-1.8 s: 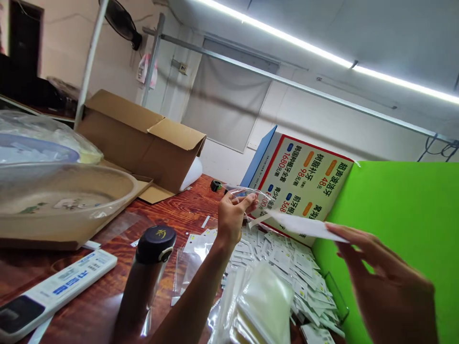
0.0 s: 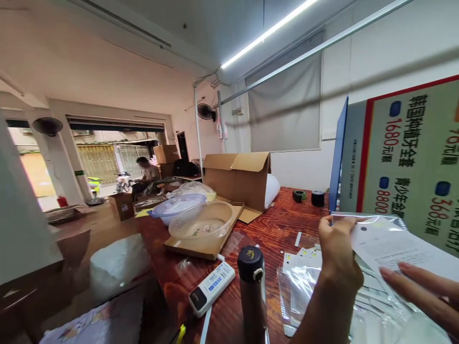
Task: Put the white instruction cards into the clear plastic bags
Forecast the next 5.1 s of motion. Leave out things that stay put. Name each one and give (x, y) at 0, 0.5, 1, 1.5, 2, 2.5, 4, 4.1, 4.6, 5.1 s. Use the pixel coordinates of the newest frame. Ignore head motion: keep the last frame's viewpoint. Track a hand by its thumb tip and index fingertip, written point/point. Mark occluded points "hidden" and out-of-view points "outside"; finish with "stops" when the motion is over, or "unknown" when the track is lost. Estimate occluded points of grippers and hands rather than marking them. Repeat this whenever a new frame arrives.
clear plastic bag: (367, 235) (382, 225) (451, 229) outside outside hidden hidden hidden hidden hidden
white instruction card: (400, 244) (393, 237) (452, 231) outside outside hidden hidden hidden hidden hidden
left hand: (360, 216)/(344, 216) (375, 219)/(364, 213) (439, 235)/(416, 226) (437, 228)/(440, 239) (441, 246)/(456, 272) outside/(415, 341) outside outside outside outside

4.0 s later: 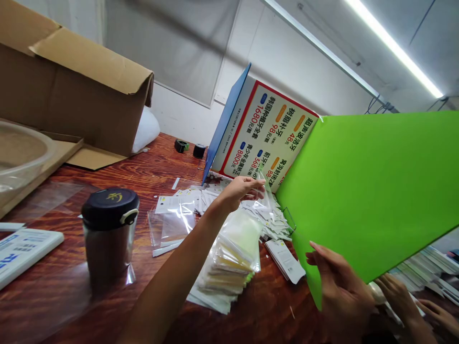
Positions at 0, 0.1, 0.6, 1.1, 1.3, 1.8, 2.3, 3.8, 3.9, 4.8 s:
clear plastic bag: (263, 194) (262, 179) (263, 184) (264, 190) (268, 202) (277, 210) (286, 213) hidden hidden hidden
white instruction card: (286, 261) (286, 261) (285, 221) (282, 227) (286, 227) (279, 217) (287, 215) hidden hidden hidden
clear plastic bag: hidden hidden hidden hidden hidden hidden hidden (240, 232) (241, 229) (267, 192)
left hand: (267, 181)/(264, 189) (267, 180)/(267, 188) (259, 183)/(265, 188) (261, 193)/(263, 194) (265, 195)/(265, 195) (275, 211)/(279, 206) (288, 222)/(290, 221) (238, 209)/(239, 211) (238, 208)/(239, 211) (264, 192)/(264, 198)
right hand: (317, 255)/(318, 244) (310, 250)/(311, 240) (304, 249)/(297, 238) (292, 261)/(286, 248) (295, 259)/(290, 245) (284, 242)/(277, 232) (292, 239)/(291, 224) (292, 279)/(286, 267) (290, 280)/(285, 270) unknown

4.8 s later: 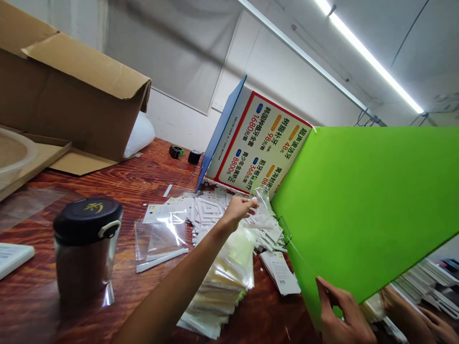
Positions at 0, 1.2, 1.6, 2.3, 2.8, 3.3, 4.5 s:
clear plastic bag: (261, 202) (262, 211) (258, 204) (259, 202) (228, 174) (248, 185) (327, 326)
white instruction card: (280, 272) (281, 246) (276, 230) (275, 229) (246, 187) (261, 204) (311, 322)
white instruction card: hidden hidden hidden hidden (307, 241) (288, 283) hidden
left hand: (258, 202)/(259, 207) (266, 212)/(265, 217) (267, 207)/(263, 212) (263, 209)/(261, 215) (232, 179)/(235, 181) (249, 191)/(252, 194) (332, 317)/(315, 306)

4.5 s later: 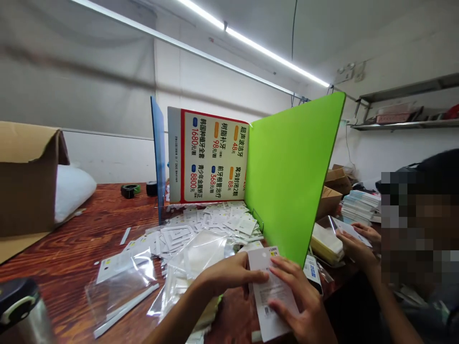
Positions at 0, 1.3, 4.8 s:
clear plastic bag: (271, 290) (245, 306) (253, 243)
white instruction card: (273, 292) (245, 309) (253, 244)
left hand: (270, 281)/(269, 277) (238, 332)/(231, 334) outside

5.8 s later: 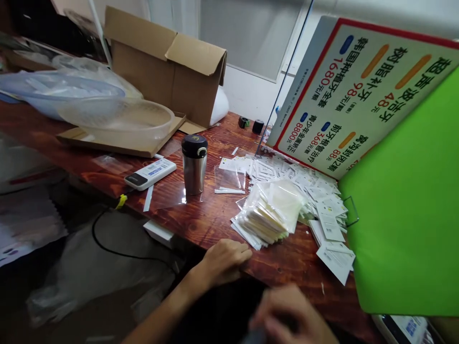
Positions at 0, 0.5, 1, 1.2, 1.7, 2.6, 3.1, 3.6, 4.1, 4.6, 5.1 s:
white instruction card: (336, 263) (336, 263) (336, 263) (336, 263) (334, 258) (317, 175) (289, 193) (284, 182) (277, 191) (284, 201) (279, 202)
left hand: (243, 269)/(242, 264) (249, 278)/(243, 266) (277, 183)/(269, 179) (268, 182)/(264, 183) (261, 175)/(255, 172) (253, 171)/(249, 167) (254, 169)/(252, 165) (258, 173)/(255, 171) (254, 168)/(258, 181) (256, 167)/(256, 169) (258, 168)/(257, 171)
right hand: (265, 274)/(261, 260) (278, 241)/(274, 236) (303, 245)/(302, 256) (309, 245)/(311, 244) (424, 296)/(431, 308) (317, 187)/(326, 186) (307, 192)/(312, 193) (301, 194)/(301, 199) (300, 193)/(305, 198) (305, 193)/(306, 192) (299, 193)/(300, 193)

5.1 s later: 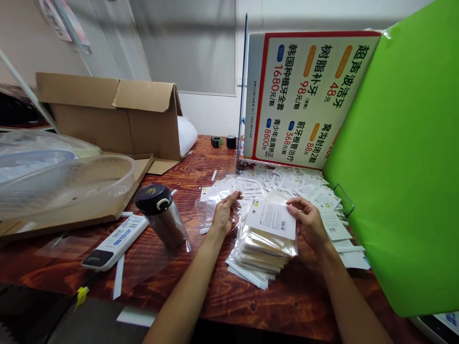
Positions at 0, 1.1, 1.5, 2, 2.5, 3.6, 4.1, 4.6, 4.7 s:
white instruction card: (274, 219) (272, 218) (268, 207) (258, 205) (264, 192) hidden hidden hidden hidden
clear plastic bag: (226, 196) (237, 193) (244, 196) (253, 202) (264, 192) hidden hidden hidden hidden
left hand: (238, 193)/(239, 195) (238, 192)/(240, 195) (247, 197)/(247, 199) (255, 206)/(251, 211) (258, 205)/(257, 205) (255, 205)/(253, 197) (249, 205)/(250, 196) unknown
right hand: (288, 208)/(289, 206) (286, 206)/(286, 206) (283, 204)/(286, 208) (273, 215)/(276, 200) (283, 207)/(282, 200) (348, 251)/(360, 260) (333, 234)/(335, 236) (322, 211)/(325, 214) (323, 211)/(323, 216)

